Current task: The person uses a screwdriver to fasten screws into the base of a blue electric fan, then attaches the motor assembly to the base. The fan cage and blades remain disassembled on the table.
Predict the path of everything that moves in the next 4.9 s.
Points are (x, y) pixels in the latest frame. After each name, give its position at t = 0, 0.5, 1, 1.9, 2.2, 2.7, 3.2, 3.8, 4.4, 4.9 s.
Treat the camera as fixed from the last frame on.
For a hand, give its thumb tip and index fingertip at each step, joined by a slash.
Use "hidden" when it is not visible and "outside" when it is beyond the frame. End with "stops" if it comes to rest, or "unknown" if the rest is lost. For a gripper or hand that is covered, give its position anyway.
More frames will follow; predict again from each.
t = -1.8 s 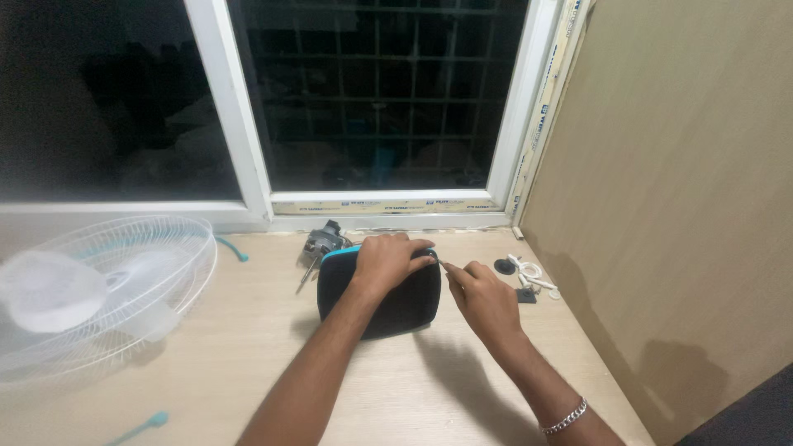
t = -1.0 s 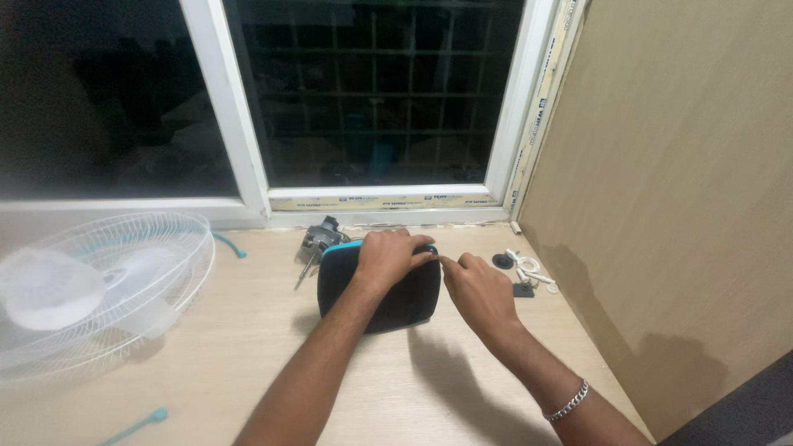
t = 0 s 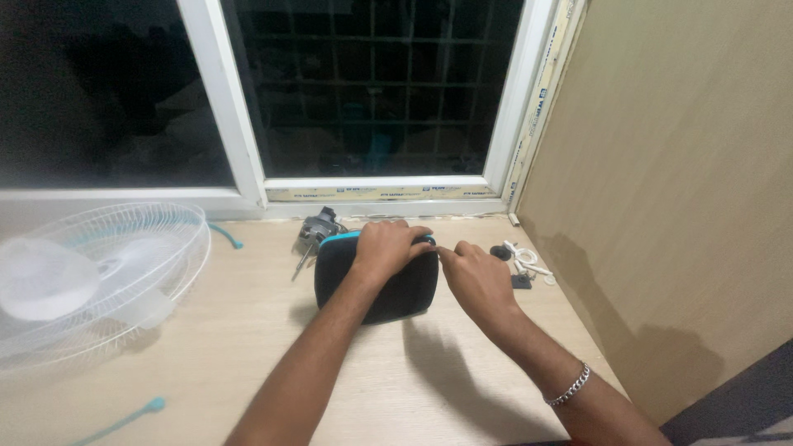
green-handled screwdriver: (440, 251) (440, 253) (443, 251) (439, 246) (436, 245) (438, 245) (437, 246) (435, 241) stops
right hand: (452, 261)/(443, 251) (449, 263)/(449, 264) (444, 247)/(437, 251) (442, 249)/(448, 255) (448, 256)/(447, 255) (448, 251)/(448, 251) (436, 247)/(447, 257) (444, 245)/(445, 245) (431, 241)/(444, 246) (438, 245)/(438, 241)

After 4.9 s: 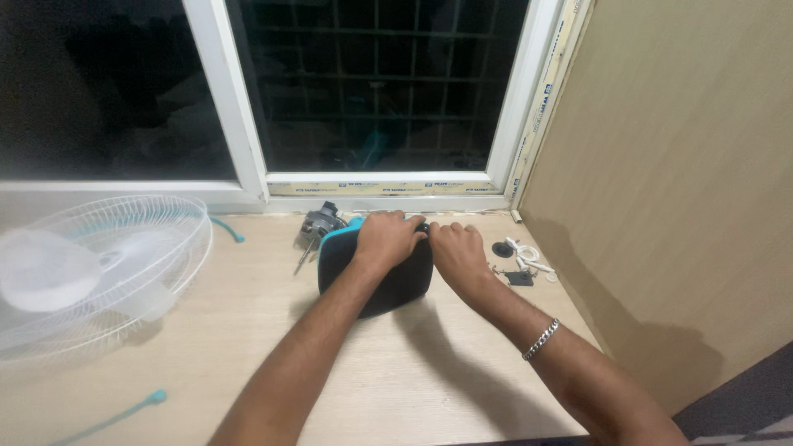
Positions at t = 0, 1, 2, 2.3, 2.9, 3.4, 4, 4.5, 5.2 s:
blue fan base with black underside: (377, 269) (377, 270) (385, 264) (386, 265) (383, 264) (385, 262) (385, 224) (389, 222) (399, 228)
green-handled screwdriver: (432, 232) (452, 253) (506, 263) (506, 276) (492, 278) (489, 278) (412, 258) (405, 278) (403, 282)
small metal screw: hidden hidden hidden hidden (486, 287) (481, 285) (390, 267) (385, 285) (385, 292)
left hand: (424, 237)/(419, 219) (423, 239)/(419, 220) (436, 225)/(432, 217) (380, 198)/(378, 195) (350, 267)/(336, 246) (360, 277)/(346, 250) (365, 256)/(370, 256) (364, 253)/(369, 245) (373, 259)/(370, 250)
right hand: (440, 240)/(440, 236) (436, 232)/(433, 241) (500, 280)/(502, 273) (500, 290)/(501, 284) (488, 287)/(499, 291) (488, 285)/(493, 282) (398, 267)/(392, 263) (390, 281)/(384, 281) (389, 284)/(391, 286)

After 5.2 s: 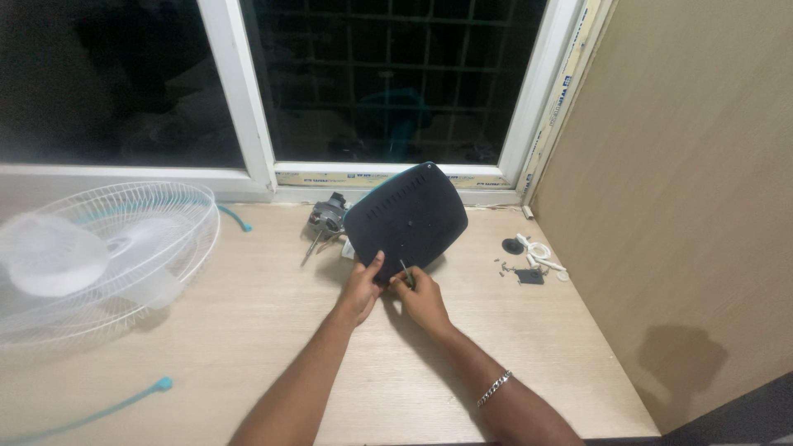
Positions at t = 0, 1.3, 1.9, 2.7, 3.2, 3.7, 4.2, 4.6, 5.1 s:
blue fan base with black underside: (405, 222) (372, 208) (383, 211) (388, 211) (390, 211) (389, 211) (397, 215) stops
green-handled screwdriver: (409, 276) (436, 259) (433, 264) (426, 263) (415, 268) (407, 272) (407, 272) (399, 276) (390, 282)
small metal screw: (390, 286) (387, 266) (397, 269) hidden hidden hidden hidden hidden hidden
left hand: (379, 252)/(376, 243) (380, 252)/(387, 255) (390, 259)/(394, 257) (393, 262)/(396, 257) (394, 266)/(399, 265) (396, 266)/(399, 266) (396, 272)/(399, 267) (390, 262)/(399, 268) (388, 262)/(384, 257)
right hand: (394, 278)/(396, 280) (423, 265)/(420, 258) (416, 267)/(414, 262) (410, 269)/(411, 265) (401, 276)/(403, 263) (402, 277)/(405, 259) (406, 276)/(405, 253) (401, 284)/(397, 269) (401, 289)/(393, 274)

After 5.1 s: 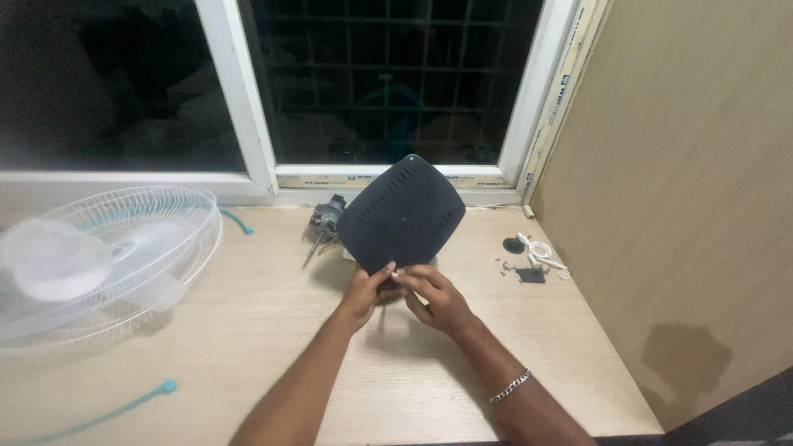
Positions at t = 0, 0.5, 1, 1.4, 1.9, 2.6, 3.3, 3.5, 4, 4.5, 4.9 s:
right hand: (404, 291)/(396, 276) (404, 286)/(398, 276) (410, 278)/(404, 264) (414, 274)/(411, 256) (411, 277)/(413, 260) (403, 281)/(406, 270) (404, 286)/(397, 279) (400, 288)/(397, 286) (398, 291)/(396, 284) (404, 295)/(397, 283) (404, 286)/(402, 281)

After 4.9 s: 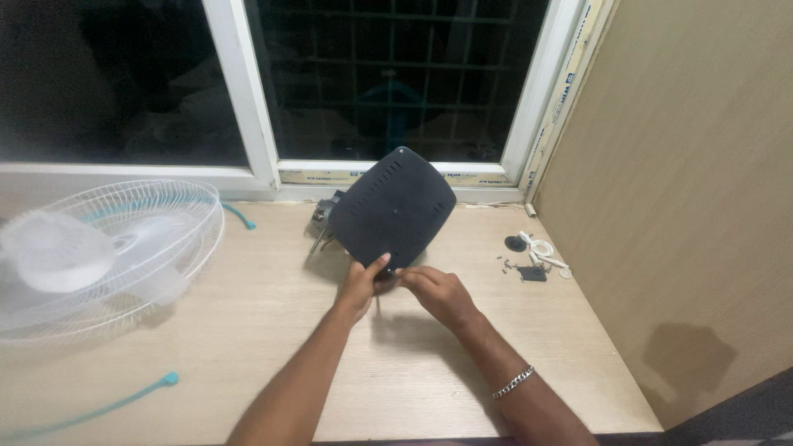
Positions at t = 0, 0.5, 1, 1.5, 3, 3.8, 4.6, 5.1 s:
blue fan base with black underside: (392, 211) (398, 217) (405, 226) (412, 230) (414, 225) (405, 223) stops
green-handled screwdriver: (396, 279) (409, 281) (412, 293) (413, 294) (408, 291) (406, 291) (408, 291) (406, 284)
left hand: (386, 255)/(381, 250) (391, 262)/(370, 244) (395, 267)/(375, 243) (399, 269)/(377, 246) (399, 271)/(375, 241) (398, 269)/(370, 236) (395, 265)/(361, 234) (396, 267)/(366, 241)
right hand: (405, 282)/(404, 277) (410, 290)/(418, 285) (413, 298)/(417, 302) (413, 296)/(412, 295) (412, 297)/(414, 305) (408, 293)/(409, 297) (407, 283)/(395, 289) (411, 290)/(410, 287)

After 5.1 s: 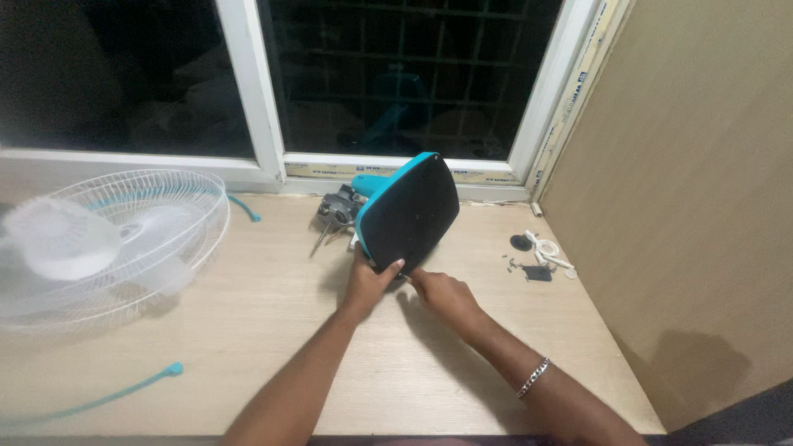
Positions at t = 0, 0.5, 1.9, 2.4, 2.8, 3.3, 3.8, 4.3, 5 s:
blue fan base with black underside: (406, 214) (408, 215) (415, 216) (414, 215) (410, 214) (424, 220) (418, 221) (409, 229) (404, 235)
green-handled screwdriver: (410, 279) (408, 280) (409, 282) (407, 281) (403, 285) (425, 306) (432, 289) (495, 212) (508, 238)
left hand: (401, 262)/(371, 235) (402, 261)/(373, 235) (404, 263)/(377, 232) (403, 264)/(377, 237) (401, 261)/(377, 240) (405, 264)/(381, 234) (398, 260)/(379, 234) (376, 256)/(365, 225) (371, 249)/(342, 236)
right hand: (416, 285)/(415, 282) (414, 286)/(415, 280) (410, 297)/(414, 289) (409, 297)/(411, 287) (401, 276)/(397, 285) (407, 284)/(409, 284) (421, 263)/(420, 275) (485, 209)/(481, 214) (482, 254)/(495, 241)

